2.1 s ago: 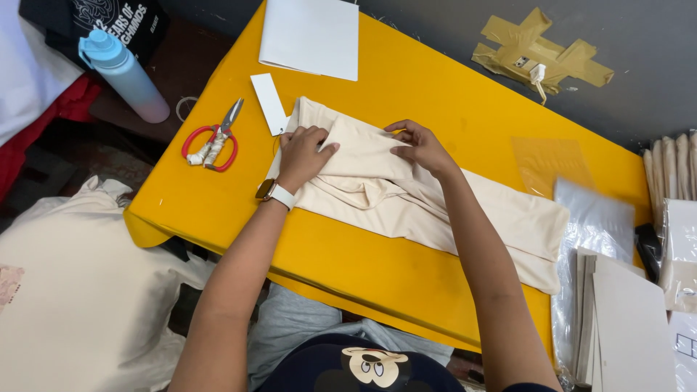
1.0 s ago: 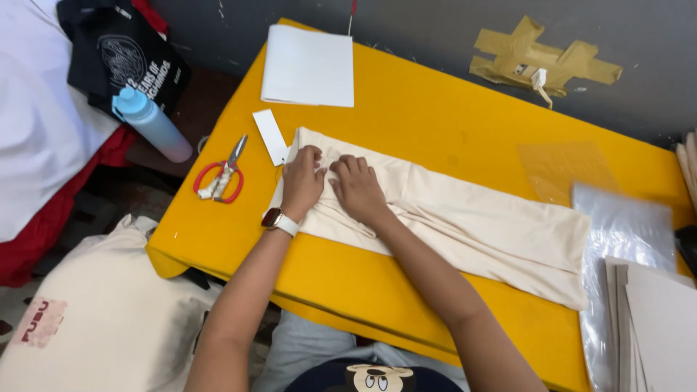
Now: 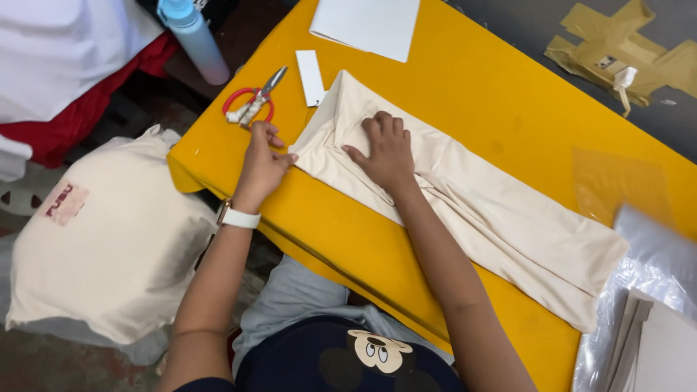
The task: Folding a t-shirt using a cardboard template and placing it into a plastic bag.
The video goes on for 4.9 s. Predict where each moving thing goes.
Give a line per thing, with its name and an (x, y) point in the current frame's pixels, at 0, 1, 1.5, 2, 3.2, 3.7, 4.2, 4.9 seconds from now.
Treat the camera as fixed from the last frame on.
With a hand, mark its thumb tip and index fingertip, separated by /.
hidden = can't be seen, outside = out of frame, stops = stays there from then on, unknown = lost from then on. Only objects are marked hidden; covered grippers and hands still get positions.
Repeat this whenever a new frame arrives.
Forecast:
cream t-shirt with hang tag: (449, 198) (451, 203) (449, 200) (450, 198) (460, 200) (454, 200) (463, 196) (427, 178)
left hand: (291, 159)/(273, 136) (294, 130)/(283, 124) (327, 149)/(329, 150) (326, 143)/(341, 137) (324, 130)/(325, 106) (350, 93)/(355, 84) (362, 77)/(354, 64) (360, 129)/(362, 101)
right hand: (345, 150)/(364, 128) (341, 160)/(367, 132) (341, 160)/(364, 131) (324, 170)/(346, 125) (325, 170)/(340, 126) (324, 171)/(340, 129) (328, 168)/(343, 124) (475, 180)/(464, 157)

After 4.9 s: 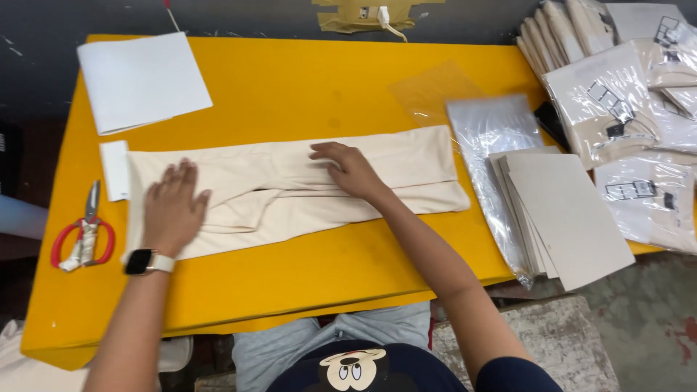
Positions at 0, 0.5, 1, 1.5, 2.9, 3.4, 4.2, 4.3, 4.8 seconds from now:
cream t-shirt with hang tag: (296, 189) (282, 189) (278, 191) (282, 186) (280, 190) stops
left hand: (210, 191)/(196, 166) (189, 191)/(177, 165) (337, 193)/(342, 181) (344, 207)/(343, 200) (298, 241)/(297, 240) (308, 246)/(311, 240) (335, 262)/(339, 237) (318, 250)/(324, 231) (314, 259)/(311, 226)
right hand: (330, 166)/(308, 155) (422, 151)/(423, 128) (439, 175)/(434, 165) (434, 161)/(439, 157) (441, 201)/(446, 171) (440, 216)/(437, 202) (419, 228)/(422, 206) (436, 194)/(439, 182) (430, 140)/(430, 137)

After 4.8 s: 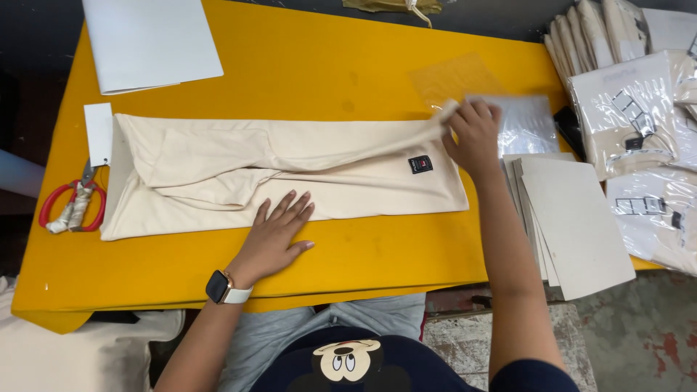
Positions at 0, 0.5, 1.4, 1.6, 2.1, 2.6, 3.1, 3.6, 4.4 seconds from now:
cream t-shirt with hang tag: (285, 172) (280, 170) (149, 184) (149, 175) (338, 189) (354, 185) (360, 183) (361, 179) (360, 176)
left hand: (313, 245)/(312, 210) (244, 161)/(216, 137) (232, 204)/(211, 165) (236, 204)/(226, 170) (295, 195)/(308, 183) (307, 137)/(293, 144) (306, 130)/(293, 122) (297, 150)/(295, 142) (313, 131)/(307, 131)
right hand: (444, 133)/(444, 129) (422, 172)/(425, 149) (235, 84)/(236, 87) (265, 111)/(266, 108) (431, 221)/(431, 214) (385, 133)/(388, 128) (419, 120)/(415, 126) (404, 140)/(397, 132) (399, 122)/(402, 125)

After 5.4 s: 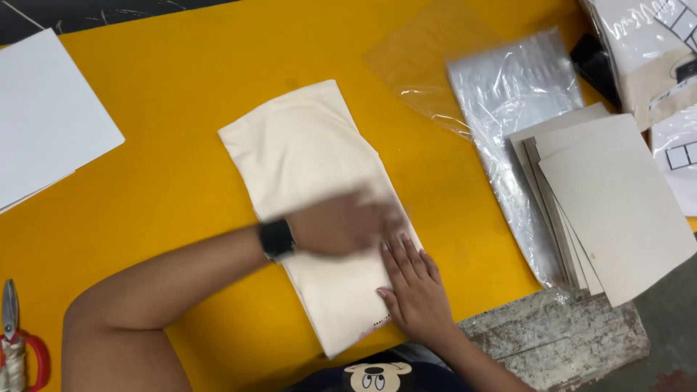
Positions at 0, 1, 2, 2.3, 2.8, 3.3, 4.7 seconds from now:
cream t-shirt with hang tag: (318, 191) (329, 215) (329, 221) (329, 229) (328, 224) (333, 210) (331, 216)
left hand: (360, 209)/(379, 187) (339, 94)/(334, 89) (342, 90)/(330, 81) (368, 166)/(360, 157) (338, 301)/(349, 262) (262, 193)/(248, 203) (258, 191)/(257, 197)
right hand: (380, 289)/(383, 246) (382, 289)/(384, 246) (381, 293)/(383, 250) (380, 287)/(381, 246) (381, 281)/(382, 242) (355, 143)/(360, 131) (363, 142)/(369, 142)

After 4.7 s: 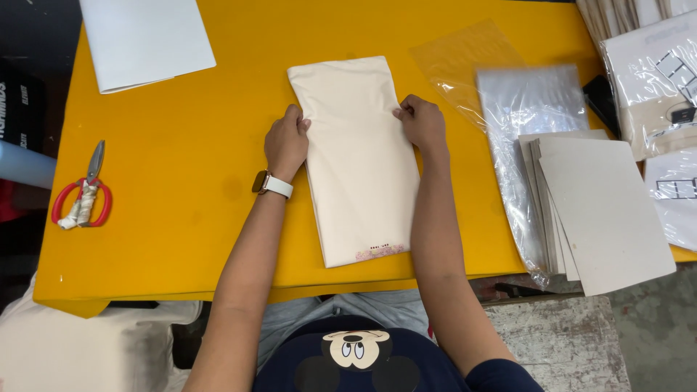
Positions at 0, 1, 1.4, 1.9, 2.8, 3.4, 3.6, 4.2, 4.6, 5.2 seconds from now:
cream t-shirt with hang tag: (356, 163) (390, 71) (368, 187) (369, 193) (337, 170) (333, 168) (353, 174) (355, 176) (360, 186) (359, 181)
left hand: (305, 121)/(303, 126) (305, 88)/(272, 87) (326, 250)/(314, 234) (352, 232)/(356, 219) (327, 218)/(330, 224) (391, 230)/(386, 209) (393, 215)/(385, 215) (418, 233)/(417, 223) (424, 229)/(425, 219) (332, 251)/(312, 238)
right hand: (397, 110)/(402, 113) (484, 81)/(535, 68) (399, 263)/(399, 252) (379, 267)/(380, 241) (317, 210)/(317, 207) (381, 203)/(385, 191) (388, 216)/(391, 212) (421, 225)/(425, 224) (426, 234)/(429, 236) (384, 261)/(371, 251)

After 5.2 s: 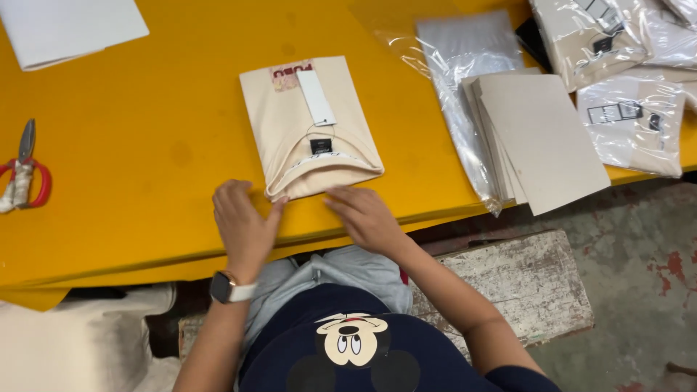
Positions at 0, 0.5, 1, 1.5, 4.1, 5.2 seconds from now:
cream t-shirt with hang tag: (310, 127) (311, 124) (306, 131) (303, 133) (363, 150) (396, 155)
white paper sheet: (72, 27) (72, 27) (72, 27) (72, 27) outside outside
left hand: (294, 203)/(271, 190) (273, 205)/(273, 200) (279, 212)/(267, 193) (295, 202)/(281, 185) (129, 47)/(138, 23) outside
right hand: (344, 204)/(330, 195) (292, 180)/(295, 175) (389, 183)/(397, 166) (354, 186)/(354, 170) (396, 177)/(400, 165) (428, 180)/(425, 164)

